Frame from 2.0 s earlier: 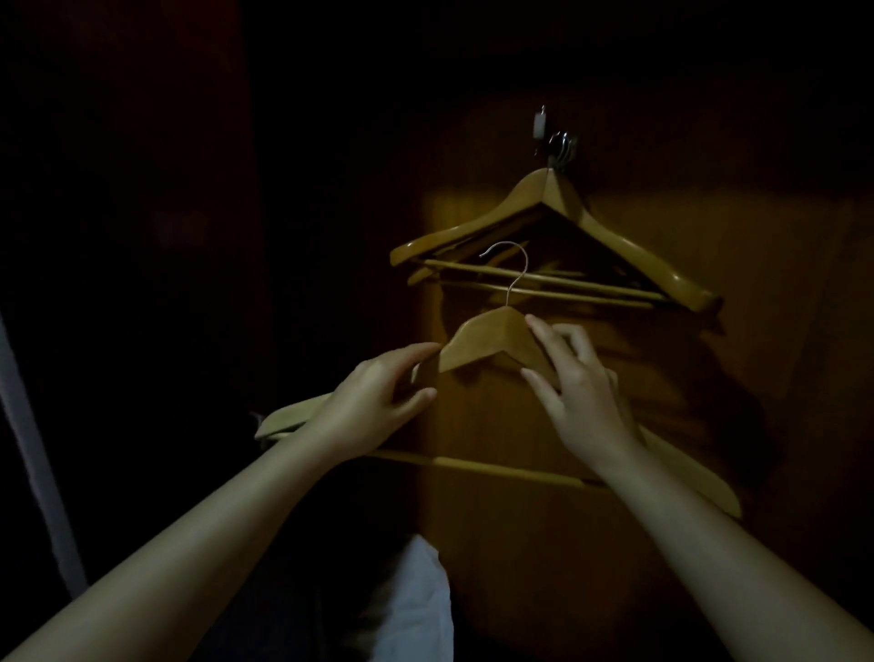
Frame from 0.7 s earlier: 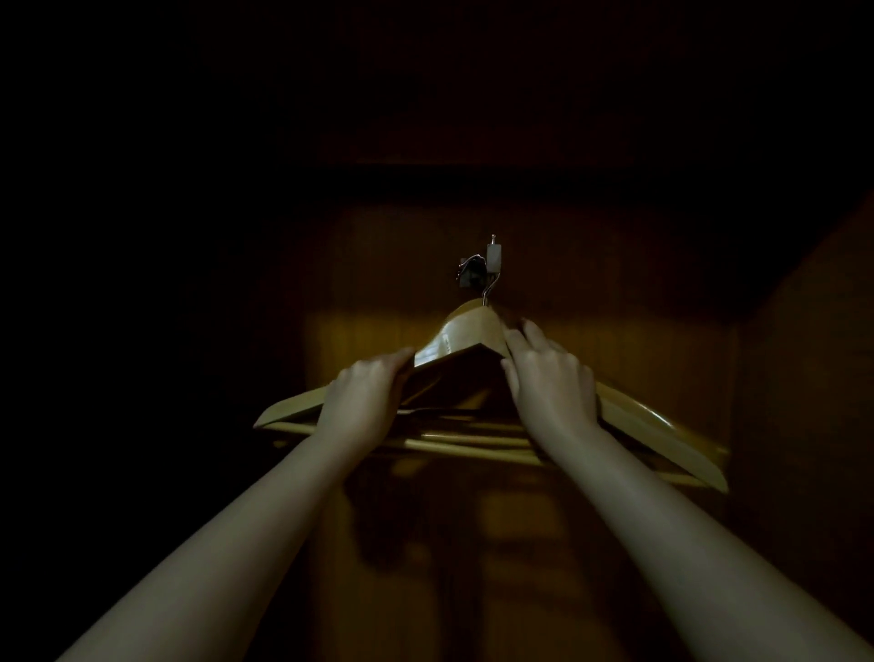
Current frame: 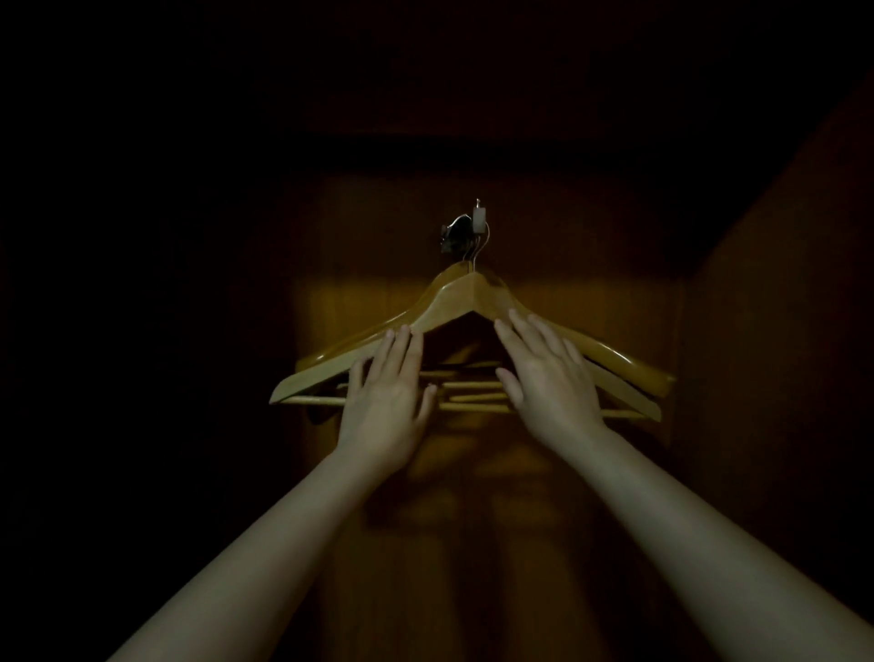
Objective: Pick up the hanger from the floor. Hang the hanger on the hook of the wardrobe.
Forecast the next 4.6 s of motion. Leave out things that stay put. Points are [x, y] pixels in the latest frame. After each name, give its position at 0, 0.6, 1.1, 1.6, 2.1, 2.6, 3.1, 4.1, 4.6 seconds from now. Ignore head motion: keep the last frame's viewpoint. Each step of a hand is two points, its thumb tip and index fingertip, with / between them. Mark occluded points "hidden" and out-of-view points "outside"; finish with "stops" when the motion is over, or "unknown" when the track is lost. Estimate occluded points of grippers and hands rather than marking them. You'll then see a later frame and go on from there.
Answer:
left hand: [437, 376]/[417, 320] outside/[575, 605] outside unknown
right hand: [496, 365]/[498, 315] [625, 646]/[616, 602] unknown

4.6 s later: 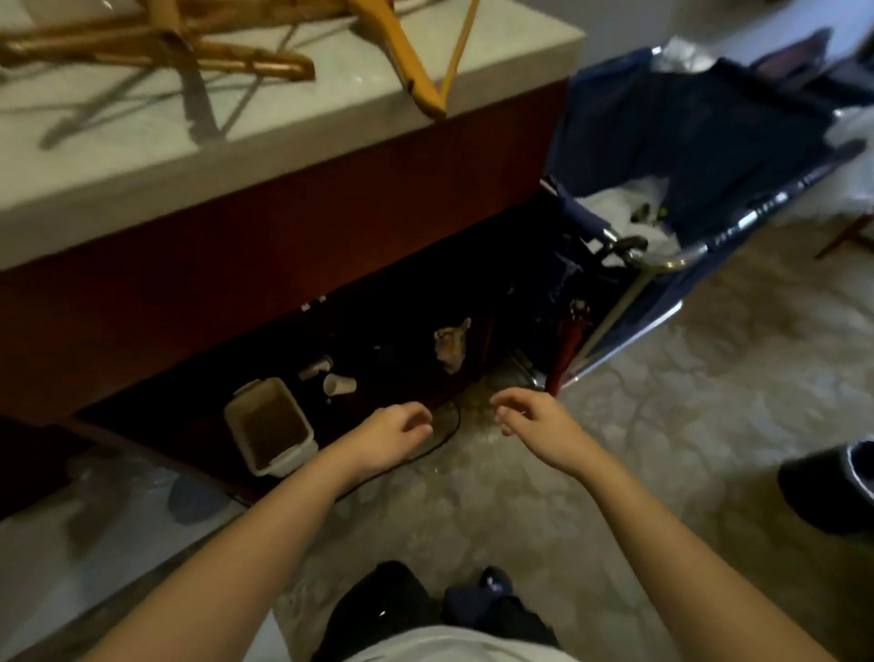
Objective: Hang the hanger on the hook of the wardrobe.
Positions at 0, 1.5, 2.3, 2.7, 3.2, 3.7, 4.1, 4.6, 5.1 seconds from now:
orange-brown wooden hanger: [399, 48] [371, 14] outside outside outside outside outside outside outside
orange-brown wooden hanger: [167, 25] [167, 25] [167, 25] [167, 25] [152, 2] [161, 22] outside outside outside
left hand: [432, 423]/[434, 417] [412, 8]/outside outside outside outside outside outside outside outside
right hand: [497, 406]/[486, 401] [388, 5]/outside outside outside outside outside outside outside outside

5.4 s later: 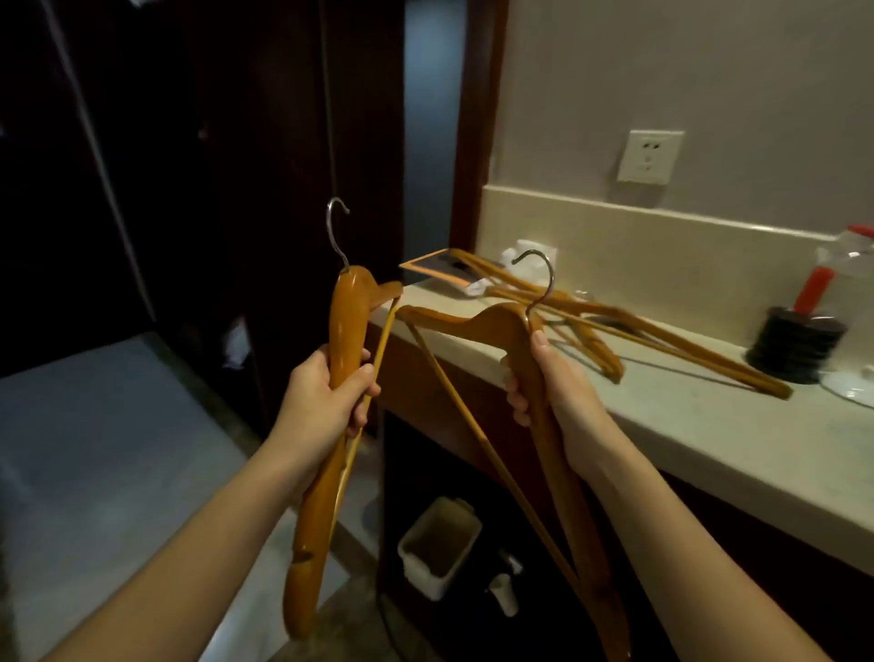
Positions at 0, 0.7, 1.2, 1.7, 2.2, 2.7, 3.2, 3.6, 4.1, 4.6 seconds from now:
orange-brown wooden hanger: [354, 300] [53, 614] outside [72, 583] outside [18, 450] [94, 355] [40, 354] [50, 324] [150, 263]
orange-brown wooden hanger: [512, 330] [218, 556] [256, 589] [284, 497] [149, 460] [139, 398] [177, 351] [145, 332] [137, 290] [202, 255]
left hand: [369, 362]/[374, 351] outside outside [80, 603]/[80, 606] outside [10, 459]/[7, 468] [88, 363]/[88, 367] [35, 360]/[35, 362] [40, 326]/[40, 332] [139, 267]/[139, 270]
right hand: [528, 329]/[501, 365] [214, 550]/[218, 585] [249, 576]/[261, 601] [267, 492]/[285, 510] [136, 457]/[150, 467] [131, 394]/[140, 404] [167, 346]/[180, 357] [135, 330]/[146, 336] [127, 288]/[130, 290] [194, 255]/[203, 254]

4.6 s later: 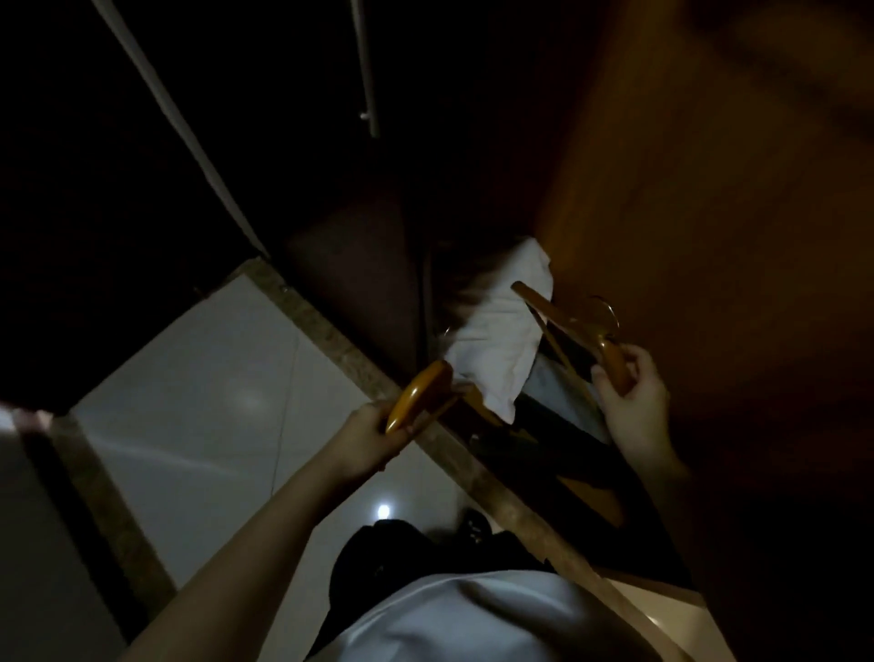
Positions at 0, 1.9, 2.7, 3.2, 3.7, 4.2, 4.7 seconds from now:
orange-brown wooden hanger: [426, 389] hidden hidden hidden outside [721, 265] [735, 387]

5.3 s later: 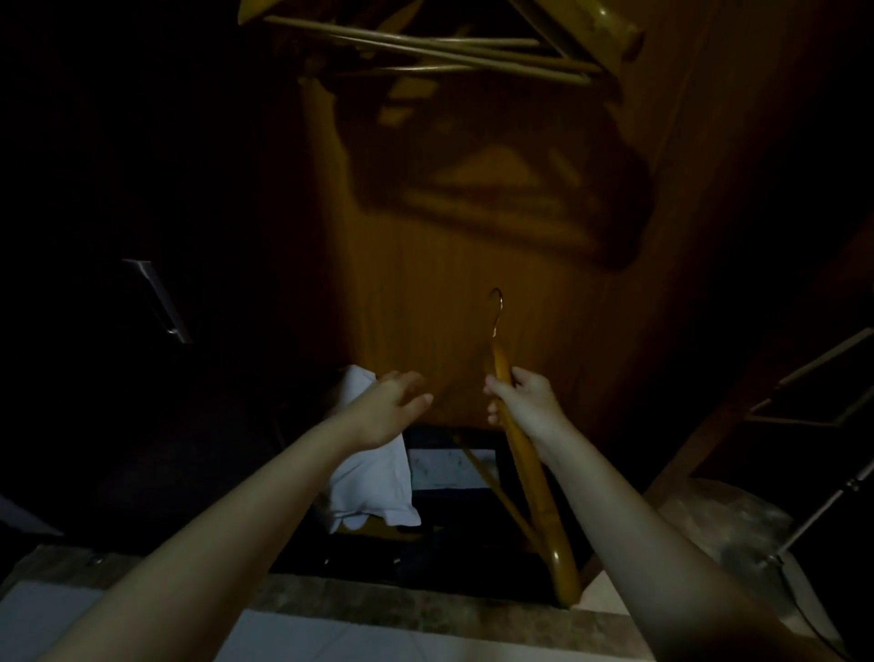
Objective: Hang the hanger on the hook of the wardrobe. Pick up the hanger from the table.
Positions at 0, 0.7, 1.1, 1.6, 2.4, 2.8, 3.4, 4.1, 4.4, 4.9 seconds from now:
orange-brown wooden hanger: [503, 375] [485, 279] [471, 43] outside outside outside outside hidden hidden hidden
left hand: [431, 392]/[428, 378] [431, 304]/[440, 257] [388, 99]/[394, 35] outside outside [419, 18]/outside [596, 378]/[615, 364] outside outside outside
right hand: [485, 377]/[495, 365] [514, 311]/[506, 271] [480, 85]/outside outside outside [467, 9]/outside [654, 409]/[651, 390] outside outside outside

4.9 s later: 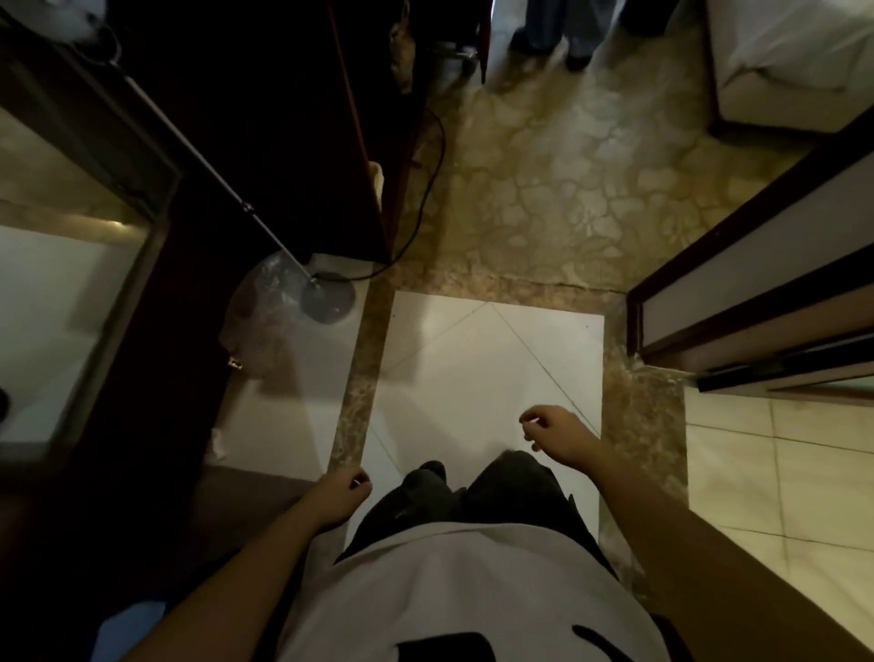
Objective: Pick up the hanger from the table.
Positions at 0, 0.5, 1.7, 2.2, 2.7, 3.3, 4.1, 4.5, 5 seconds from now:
left hand: [368, 484]/[371, 488] [424, 325]/[425, 332] [492, 67]/[490, 81] outside outside outside outside outside outside
right hand: [525, 423]/[518, 422] [590, 302]/[582, 308] [600, 26]/[592, 38] outside outside outside outside outside outside

